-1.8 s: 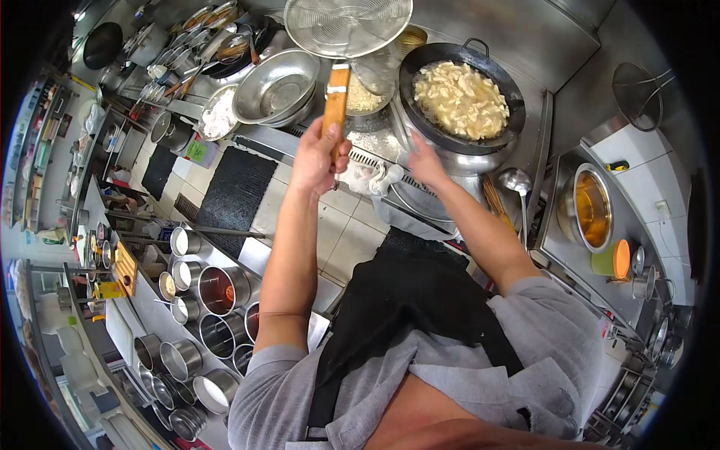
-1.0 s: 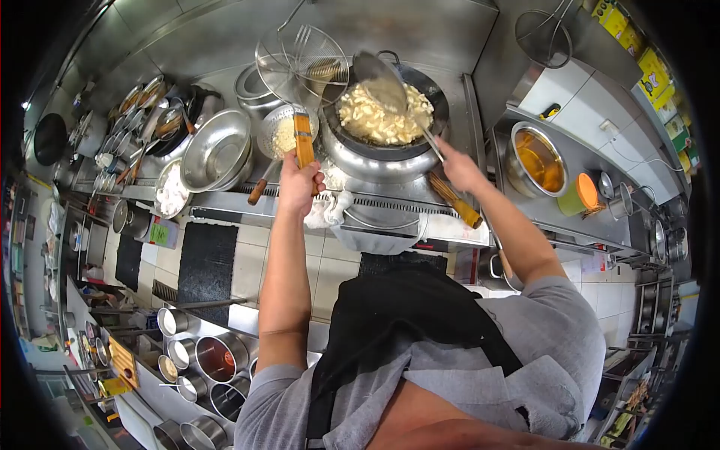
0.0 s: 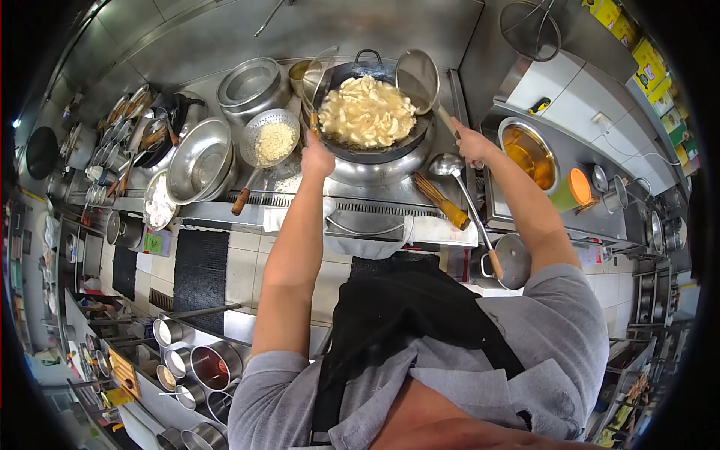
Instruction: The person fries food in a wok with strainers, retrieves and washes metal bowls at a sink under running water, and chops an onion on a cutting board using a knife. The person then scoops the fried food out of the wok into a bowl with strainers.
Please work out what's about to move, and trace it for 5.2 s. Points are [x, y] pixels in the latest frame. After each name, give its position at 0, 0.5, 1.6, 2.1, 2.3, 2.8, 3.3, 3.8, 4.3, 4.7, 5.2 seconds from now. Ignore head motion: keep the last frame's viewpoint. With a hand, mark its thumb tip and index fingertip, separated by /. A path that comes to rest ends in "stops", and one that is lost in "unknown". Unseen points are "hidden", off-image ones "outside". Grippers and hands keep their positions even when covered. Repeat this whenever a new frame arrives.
wire spider strainer with wooden handle: [317, 90] [348, 76] [312, 70] [346, 86] [345, 82] [339, 78] [325, 89] [330, 71] [259, 139] [205, 107] [188, 93]
fine mesh skimmer with steel handle: [420, 84] [387, 102] [398, 60] [401, 109] [381, 108] [397, 96] [390, 54] [403, 53] [321, 78] [267, 97] [283, 75]
left hand: [322, 153]/[307, 130] [317, 128]/[315, 109] [306, 148]/[294, 121] [326, 148]/[317, 123] [327, 148]/[321, 122] [332, 155]/[318, 129] [326, 164]/[315, 141] [323, 157]/[313, 129] [282, 202]/[258, 179] [260, 182]/[229, 163] [241, 174]/[208, 157]
right hand: [460, 148]/[454, 120] [429, 140]/[421, 131] [455, 129]/[448, 100] [452, 140]/[443, 131] [418, 149]/[412, 139] [433, 161]/[430, 144] [442, 144]/[440, 116] [444, 144]/[446, 119] [366, 166]/[364, 139] [327, 161]/[315, 134] [344, 167]/[334, 133]

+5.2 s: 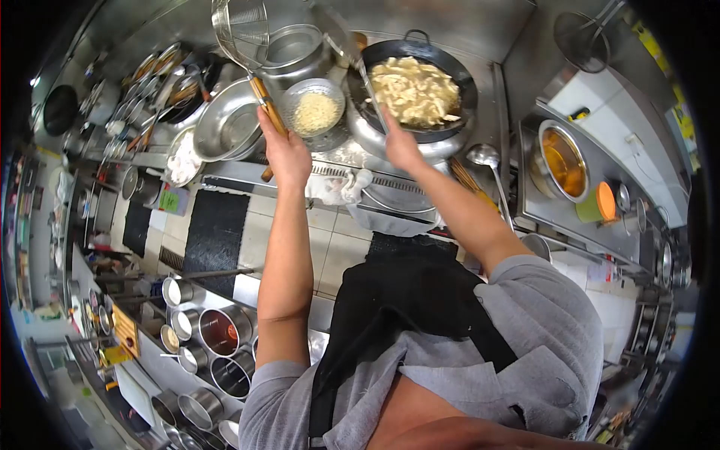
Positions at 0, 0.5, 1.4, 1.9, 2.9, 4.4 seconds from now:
wire spider strainer with wooden handle: [242, 39] [351, 53] [355, 51] [390, 48] [373, 49] [264, 48]
fine mesh skimmer with steel handle: [340, 39] [440, 74] [446, 53] [468, 82] [449, 38] [375, 51]
left hand: [290, 131]/[255, 108] [352, 133]/[338, 106] [349, 130]/[337, 102] [372, 105]/[367, 84] [370, 125]/[358, 97] [300, 147]/[275, 124]
right hand: [392, 140]/[386, 105] [495, 181]/[491, 144] [492, 141]/[487, 109] [516, 124]/[507, 108] [500, 129]/[500, 104] [447, 164]/[434, 126]

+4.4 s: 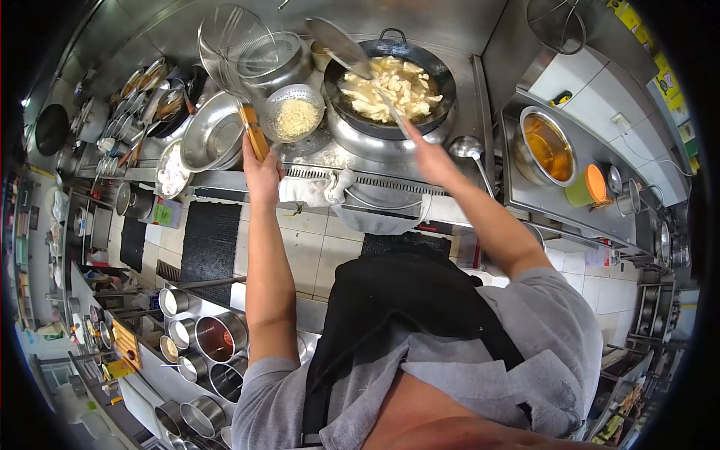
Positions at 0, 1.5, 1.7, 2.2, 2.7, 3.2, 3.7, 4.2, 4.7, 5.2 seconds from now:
wire spider strainer with wooden handle: [237, 58] [293, 117] stops
fine mesh skimmer with steel handle: [343, 52] [400, 32] [375, 56] [370, 58] [407, 50] [428, 35] [403, 65] [299, 84] [300, 102] [300, 102]
left hand: [276, 151]/[251, 131] [307, 256]/[302, 253] [315, 274]/[312, 269] [308, 285]/[306, 277] [294, 284]/[292, 274] [302, 290]/[303, 280] [313, 297]/[313, 289] [333, 301]/[330, 293] [268, 332]/[261, 322] [200, 289]/[195, 281]
right hand: [423, 157]/[407, 120] [447, 113]/[440, 83] [434, 109]/[418, 86] [431, 121]/[416, 95] [455, 114]/[445, 86] [451, 110]/[447, 79] [466, 141]/[453, 114] [359, 159]/[351, 127] [343, 185]/[337, 184] [227, 195]/[219, 195]

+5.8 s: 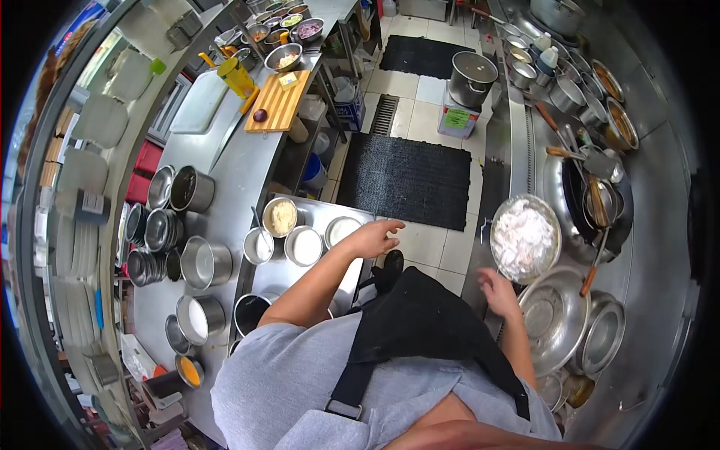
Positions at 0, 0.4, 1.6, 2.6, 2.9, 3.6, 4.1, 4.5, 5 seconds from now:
long knife with orange handle: [233, 127] [233, 127] [233, 127] [230, 145] [266, 92] [289, 112] [302, 87] [310, 96] [312, 95]
red onion: [260, 115] [260, 115] [260, 115] [265, 104] stops
left hand: [396, 242]/[403, 225] [411, 170]/[413, 160] [276, 76]/[273, 78] [271, 104]/[258, 104] [269, 105]/[258, 104] [271, 105]/[261, 105] [271, 101]/[264, 97] stops
right hand: [486, 284]/[480, 272] [505, 250]/[497, 236] [417, 65]/[417, 66] [242, 104]/[232, 106] [272, 72]/[273, 71] [302, 86]/[298, 87] [316, 55]/[310, 57] [326, 60]/[320, 64] [328, 59]/[321, 64]

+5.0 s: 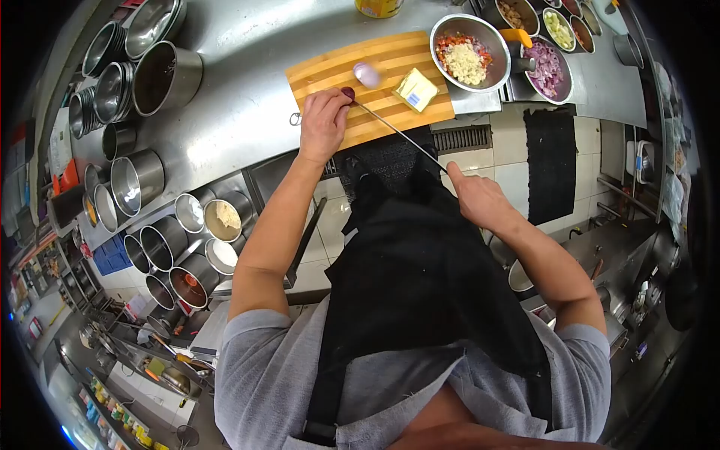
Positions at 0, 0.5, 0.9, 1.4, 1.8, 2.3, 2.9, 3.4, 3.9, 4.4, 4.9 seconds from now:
long knife with orange handle: [407, 139] [402, 145] [398, 147] [397, 148] [402, 151] [400, 151] [406, 151] [390, 123] [374, 113] [363, 111] [353, 107]
left hand: [346, 110]/[348, 100] [342, 113]/[345, 104] [339, 113]/[340, 104] [340, 112]/[338, 105] [338, 113]/[336, 106] [337, 115]/[335, 109] [336, 114]/[334, 107] [354, 112]/[345, 95] [349, 112]/[343, 98] stops
right hand: [467, 190]/[456, 174] [459, 194]/[450, 179] [465, 206]/[457, 191] [466, 207]/[457, 190] [473, 211]/[461, 190] [468, 203]/[456, 183] [473, 200]/[465, 181] [450, 174]/[442, 157] [440, 166]/[433, 150] [435, 163]/[426, 146] [428, 158]/[417, 141]

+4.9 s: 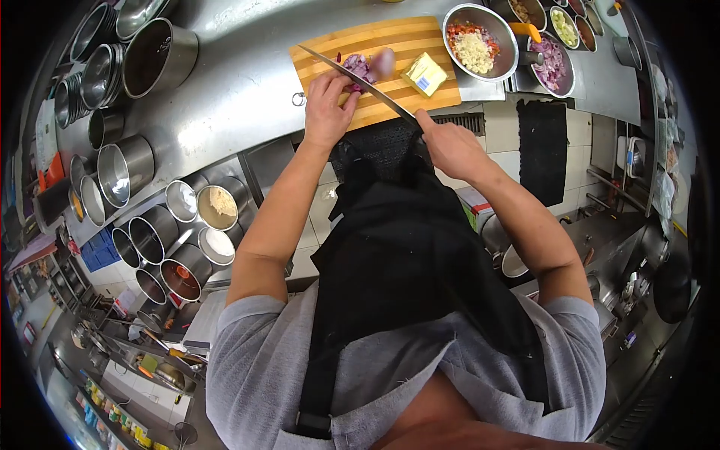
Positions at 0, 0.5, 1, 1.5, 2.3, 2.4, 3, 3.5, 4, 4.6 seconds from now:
long knife with orange handle: [369, 88] [366, 91] [367, 85] [351, 93] [379, 118] [389, 107] [401, 118] [389, 124] [389, 129] [388, 130]
red onion half: [384, 62] [384, 62] [384, 62] [384, 62] [379, 29] [378, 24] [327, 93] [324, 94] stops
left hand: [355, 95]/[351, 82] [353, 96]/[347, 84] [349, 95]/[347, 88] [343, 99]/[344, 96] [396, 61]/[398, 51] [378, 34]/[379, 22] [326, 100]/[325, 86] [327, 102]/[322, 92] [325, 104]/[320, 95] [322, 105]/[317, 100]
right hand: [439, 143]/[429, 126] [431, 145]/[421, 128] [432, 128]/[424, 112] [410, 143]/[406, 129] [431, 157]/[425, 140] [438, 148]/[433, 131] [463, 168]/[458, 149] [463, 176]/[450, 152] [460, 180]/[448, 158] [457, 176]/[442, 152]

